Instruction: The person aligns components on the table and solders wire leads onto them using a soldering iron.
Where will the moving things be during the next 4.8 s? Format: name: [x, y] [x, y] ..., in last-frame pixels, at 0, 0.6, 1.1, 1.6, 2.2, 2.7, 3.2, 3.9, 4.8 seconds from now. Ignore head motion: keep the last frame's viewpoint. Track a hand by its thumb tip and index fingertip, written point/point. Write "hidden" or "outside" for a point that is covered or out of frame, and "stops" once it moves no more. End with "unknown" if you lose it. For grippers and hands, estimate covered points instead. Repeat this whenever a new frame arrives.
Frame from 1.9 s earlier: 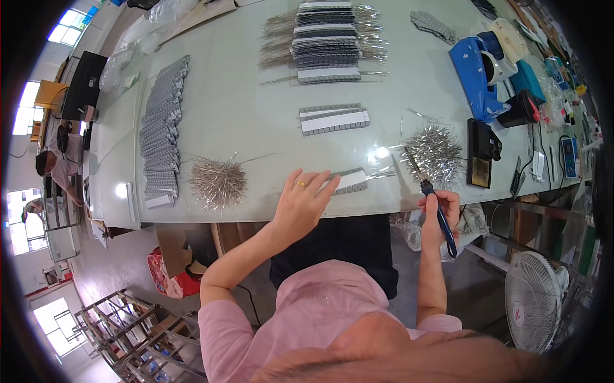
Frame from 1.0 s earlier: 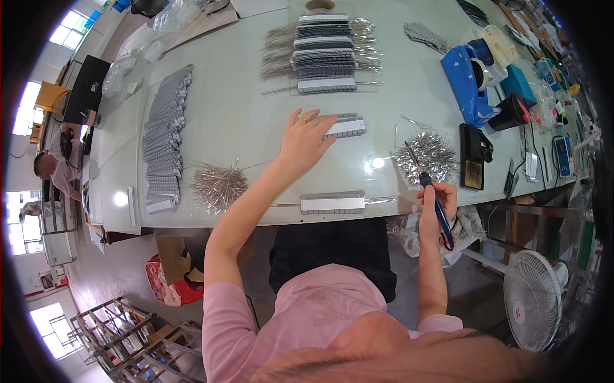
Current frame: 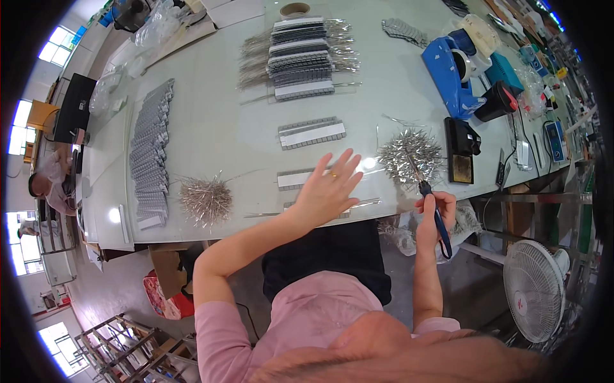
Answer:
blue soldering iron: [431, 201] [395, 214] [390, 213] [395, 209] [350, 213] [329, 212] [332, 209] [417, 199] [414, 169]
bundle of gray-white strips with leads: [317, 211] [317, 211] [317, 211] [317, 211] [317, 211] [317, 211] [317, 211] [325, 226] [319, 191]
left hand: [353, 199]/[358, 172] [319, 210]/[323, 184] [320, 211]/[325, 185] [280, 197]/[270, 168] [284, 218]/[276, 190] [289, 220]/[281, 190] [294, 242]/[286, 224] [320, 234]/[329, 217] [324, 199]/[325, 176]
right hand: [428, 194]/[434, 194] [386, 209]/[393, 208] [377, 208]/[384, 205] [389, 205]/[395, 203] [340, 212]/[348, 206] [318, 211]/[324, 205] [321, 209]/[328, 203] [417, 195]/[421, 191] [424, 176]/[427, 172]

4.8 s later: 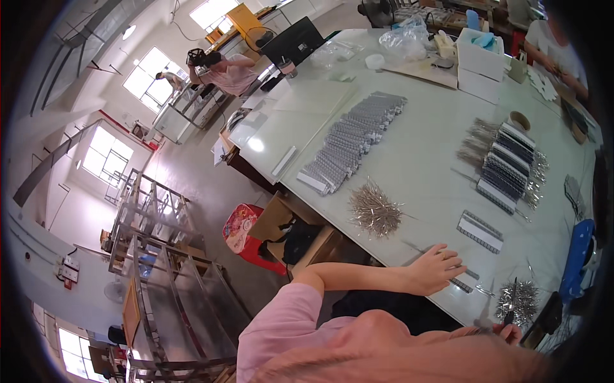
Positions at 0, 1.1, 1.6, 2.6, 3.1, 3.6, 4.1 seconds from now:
blue soldering iron: [509, 314] [501, 325] [501, 324] [501, 325] [501, 325] [482, 335] [490, 336]
bundle of gray-white strips with leads: [451, 275] [441, 286] stops
gray-white component strip: hidden [478, 235] [465, 258] [459, 262] [459, 262] [454, 263] [454, 263]
left hand: [446, 284]/[462, 269] [472, 243]/[486, 233] [458, 263]/[476, 253] [472, 296]/[489, 279] [460, 292]/[479, 279] [434, 282]/[454, 269] [456, 302]/[476, 285]
right hand: [511, 324]/[514, 323] [504, 319]/[507, 320] [503, 319]/[508, 319] [505, 319]/[508, 319] [505, 319]/[508, 319] [481, 327]/[487, 328] [489, 329]/[495, 331]

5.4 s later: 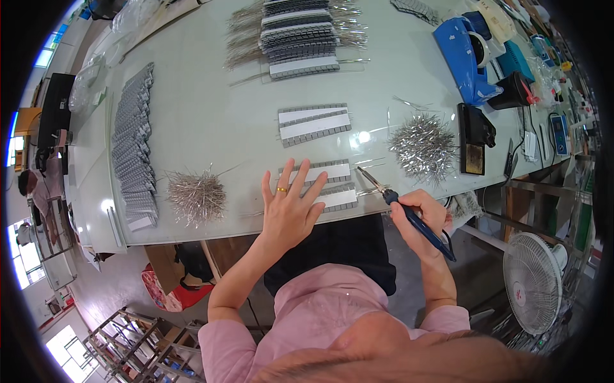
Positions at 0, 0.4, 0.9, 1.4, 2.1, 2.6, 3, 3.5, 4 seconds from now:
blue soldering iron: [405, 210] [401, 210] [404, 204] [389, 206] [339, 211] [332, 210] [336, 204] [387, 188] [411, 195]
bundle of gray-white strips with leads: [325, 199] [325, 199] [325, 199] [325, 199] [325, 199] [325, 199] [325, 199] [326, 202] [329, 219]
thin wire lead: hidden hidden hidden [249, 173] [263, 183] [263, 182] [258, 182] stops
right hand: [395, 203]/[401, 202] [388, 204]/[395, 200] [396, 199]/[402, 196] [384, 204]/[390, 197] [327, 207]/[333, 200] [319, 206]/[324, 199] [323, 204]/[329, 198] [381, 188]/[388, 179] [410, 192]/[415, 188]

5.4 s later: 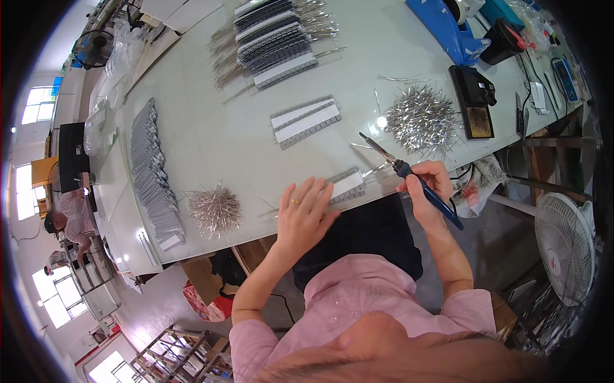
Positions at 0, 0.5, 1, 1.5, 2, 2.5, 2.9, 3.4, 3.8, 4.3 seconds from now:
blue soldering iron: [413, 179] [407, 176] [370, 175] [448, 160] [445, 159] [443, 158] [443, 159] [444, 159] [438, 161] [441, 169]
bundle of gray-white strips with leads: [334, 189] [336, 198] [331, 194] [296, 106] [289, 70] stops
gray-white component strip: [308, 124] [308, 124] [308, 124] [308, 124] [308, 124] [308, 124] [308, 124] [308, 124] [309, 120] [315, 154]
gray-white component strip: hidden hidden hidden hidden hidden hidden hidden hidden [303, 111] [309, 147]
left hand: [332, 209]/[330, 186] [332, 203]/[335, 193] [330, 201]/[331, 190] [291, 112]/[292, 104] [282, 70]/[284, 58] [291, 79]/[282, 65] [287, 82]/[269, 56] [289, 88]/[268, 61] [311, 133]/[307, 110] [318, 164]/[319, 143]
right hand: [408, 176]/[414, 170] [400, 177]/[409, 166] [363, 174]/[372, 155] [447, 156]/[456, 141] [443, 154]/[449, 141] [441, 154]/[446, 142] [442, 156]/[445, 144] [440, 156]/[446, 146] [437, 157]/[441, 146] [438, 165]/[444, 153]

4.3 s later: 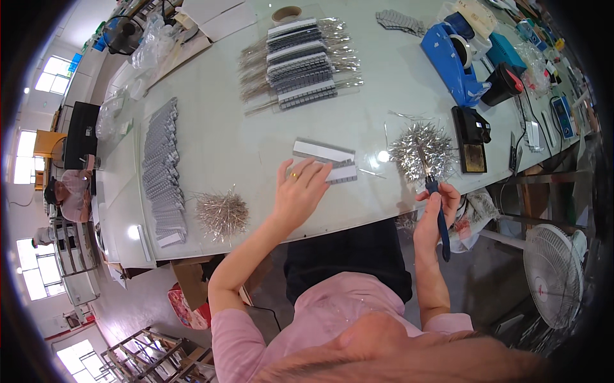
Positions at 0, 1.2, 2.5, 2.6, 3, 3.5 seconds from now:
blue soldering iron: [436, 197] [441, 203] [412, 228] [412, 227] [408, 232] [415, 232]
gray-white component strip: [324, 175] [328, 206] hidden hidden [331, 205] [332, 205]
left hand: [325, 185]/[329, 165] [379, 201]/[371, 172] unknown
right hand: [433, 193]/[440, 183] [439, 200]/[445, 190] [405, 226]/[407, 221] [404, 225]/[407, 219] [398, 230]/[404, 223] [410, 230]/[414, 223]

